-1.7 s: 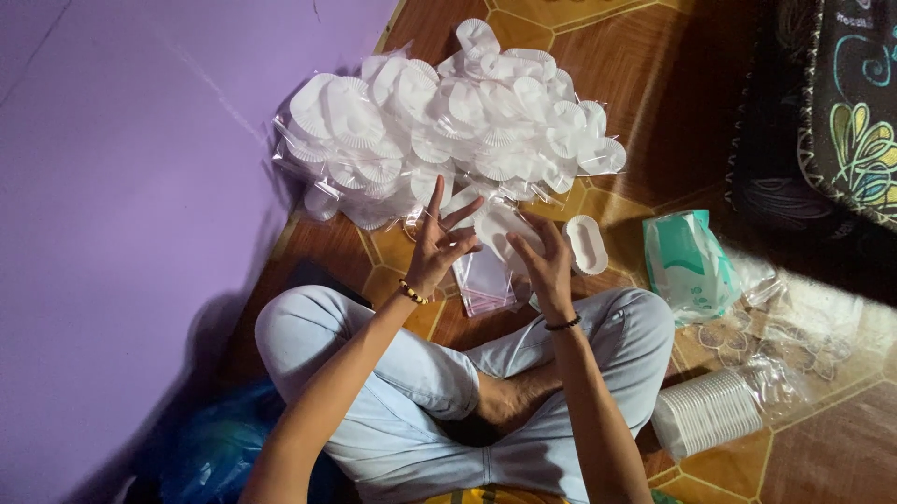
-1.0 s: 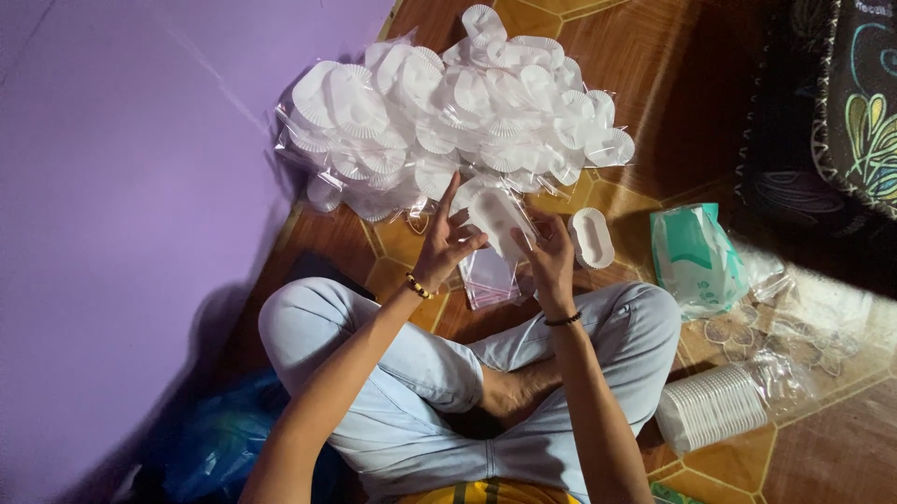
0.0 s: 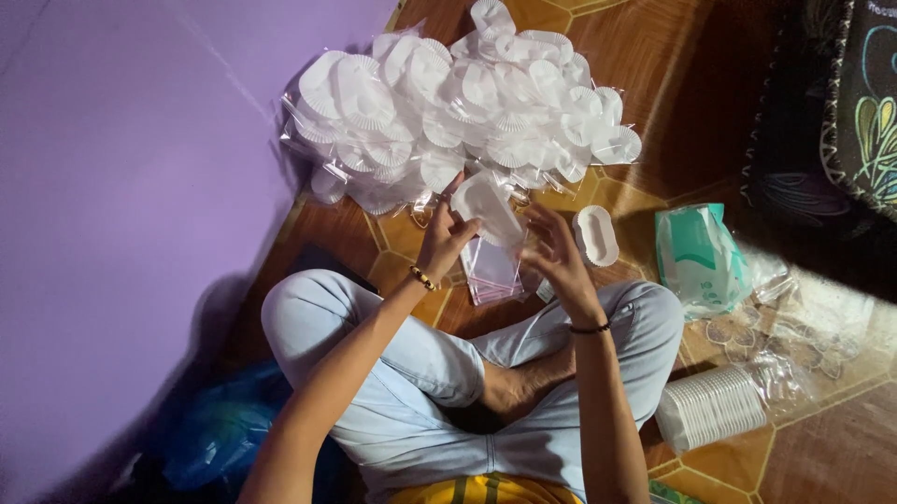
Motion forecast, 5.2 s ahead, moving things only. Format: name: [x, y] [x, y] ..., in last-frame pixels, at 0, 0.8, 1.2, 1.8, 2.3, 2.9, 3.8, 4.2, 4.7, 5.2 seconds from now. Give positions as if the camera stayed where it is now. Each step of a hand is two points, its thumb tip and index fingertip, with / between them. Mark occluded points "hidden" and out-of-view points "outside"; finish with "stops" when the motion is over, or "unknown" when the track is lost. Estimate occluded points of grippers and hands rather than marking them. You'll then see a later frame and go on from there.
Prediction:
white oval paper liner: [488, 210] [496, 237] [492, 247] [491, 247] [513, 214] [496, 202] [560, 105] hidden hidden hidden
clear plastic sleeve: [488, 210] [496, 242] [492, 253] [491, 257] [512, 218] [496, 202] [560, 105] hidden hidden hidden
left hand: [480, 221]/[460, 170] [482, 211]/[483, 203] [483, 212]/[483, 211] [479, 211]/[477, 218] [505, 237]/[489, 252] [489, 217]/[476, 241] [484, 243]/[485, 229] [441, 243]/[444, 236] [412, 237]/[406, 235] [482, 264]/[465, 252]
right hand: [508, 251]/[531, 203] [509, 220]/[520, 206] [503, 215]/[519, 200] [500, 224]/[517, 195] [532, 192]/[553, 173] [505, 217]/[528, 200] [575, 125]/[577, 127] [587, 172]/[603, 157] [593, 240]/[617, 233] [607, 232]/[617, 236]

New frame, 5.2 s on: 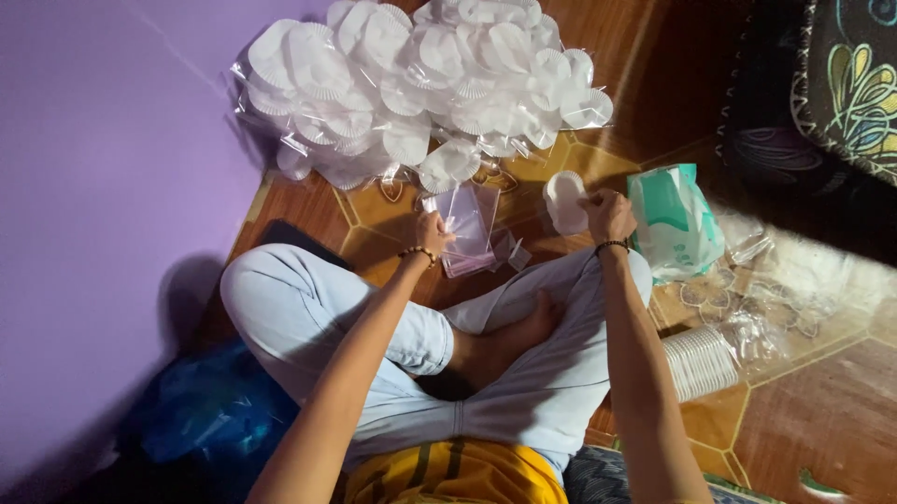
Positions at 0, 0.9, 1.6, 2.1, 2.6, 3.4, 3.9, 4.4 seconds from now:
white oval paper liner: [566, 202] [517, 228] [519, 226] [468, 184] [485, 175] [457, 208] [463, 203] [466, 212]
clear plastic sleeve: [461, 227] [456, 208] [427, 184] [422, 167] [443, 168] [447, 207] [458, 203] [462, 211]
left hand: [459, 239]/[442, 227] [440, 191]/[433, 175] [397, 152]/[403, 132] [407, 155]/[426, 145] [433, 182]/[422, 149] [424, 168]/[418, 162] [444, 182]/[437, 174] [449, 191]/[445, 173]
right hand: [579, 199]/[589, 203] [507, 222]/[505, 193] [505, 223]/[508, 223] [469, 185]/[465, 184] [486, 176]/[476, 167] [468, 209]/[471, 211] [477, 196]/[478, 190] [473, 189]/[493, 155]

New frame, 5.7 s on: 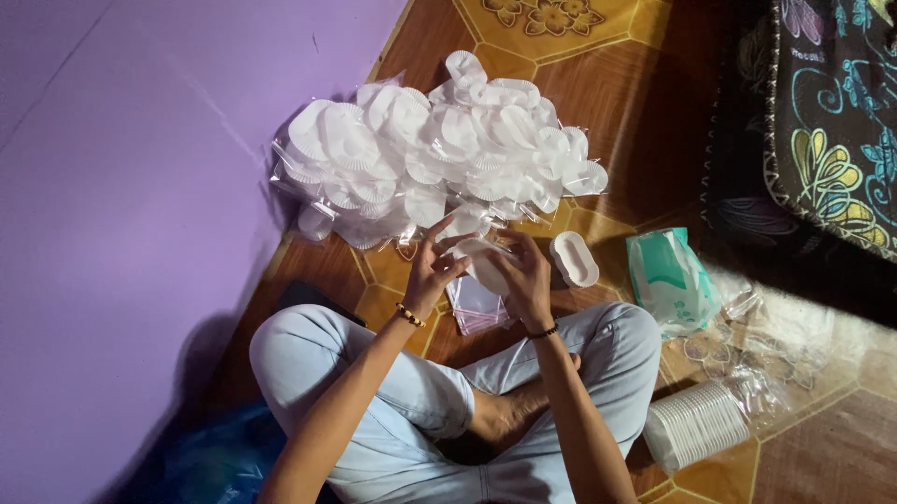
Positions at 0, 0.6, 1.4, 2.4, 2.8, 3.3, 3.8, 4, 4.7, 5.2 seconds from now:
white oval paper liner: [484, 266] [479, 247] [478, 244] [482, 272] [486, 284] [486, 280] [477, 242] [471, 229] [465, 229] [498, 140]
clear plastic sleeve: [475, 258] [476, 243] [478, 244] [482, 278] [487, 290] [486, 289] [477, 246] [471, 229] [465, 229] [498, 140]
left hand: [468, 260]/[449, 216] [468, 266]/[450, 225] [460, 249]/[453, 227] [460, 250]/[457, 234] [470, 256]/[466, 237] [466, 249]/[465, 231] [469, 253]/[464, 259] [462, 247]/[456, 252] stops
right hand: [490, 250]/[502, 229] [487, 254]/[505, 228] [493, 253]/[516, 232] [480, 254]/[492, 221] [483, 250]/[501, 214] [481, 250]/[496, 209] [494, 228]/[517, 204] [485, 238]/[504, 218] [486, 235]/[494, 220] [503, 142]/[504, 149]

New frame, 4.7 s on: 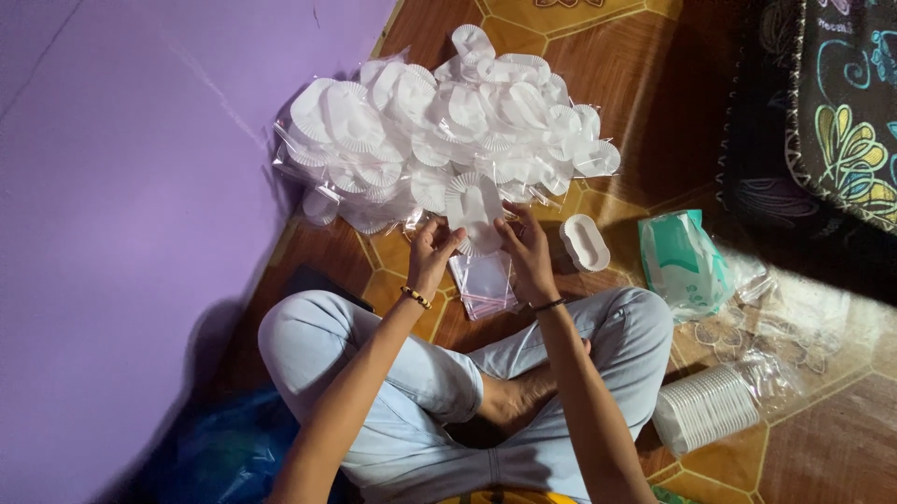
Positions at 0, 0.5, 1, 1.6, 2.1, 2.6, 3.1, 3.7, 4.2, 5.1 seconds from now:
white oval paper liner: [474, 211] [507, 118] hidden hidden hidden hidden hidden hidden hidden hidden
clear plastic sleeve: [474, 211] [507, 118] hidden hidden hidden hidden hidden hidden hidden hidden
white oval paper liner: [586, 242] [586, 242] [586, 242] [581, 243] [587, 239] [638, 228] [479, 288] [510, 241] [524, 248] [473, 271]
clear plastic sleeve: hidden [487, 273] [487, 273] [481, 276] [488, 274] [490, 270] [479, 241] [471, 257] [477, 251] [452, 195]
left hand: [467, 229]/[459, 228] [469, 242]/[465, 228] [476, 260]/[469, 243] [466, 280]/[454, 263] [467, 261]/[465, 253] [477, 233]/[470, 238] [458, 224]/[447, 229] [488, 237]/[466, 191] [457, 220]/[466, 207] [439, 206]/[430, 200]
right hand: [495, 218]/[504, 202] [513, 121]/[513, 128] [574, 181]/[592, 164] [591, 245]/[606, 242] [604, 238]/[610, 241] [632, 234]/[638, 232] [487, 272]/[476, 261] [518, 234]/[509, 242] [534, 234]/[527, 251] [492, 263]/[487, 248]

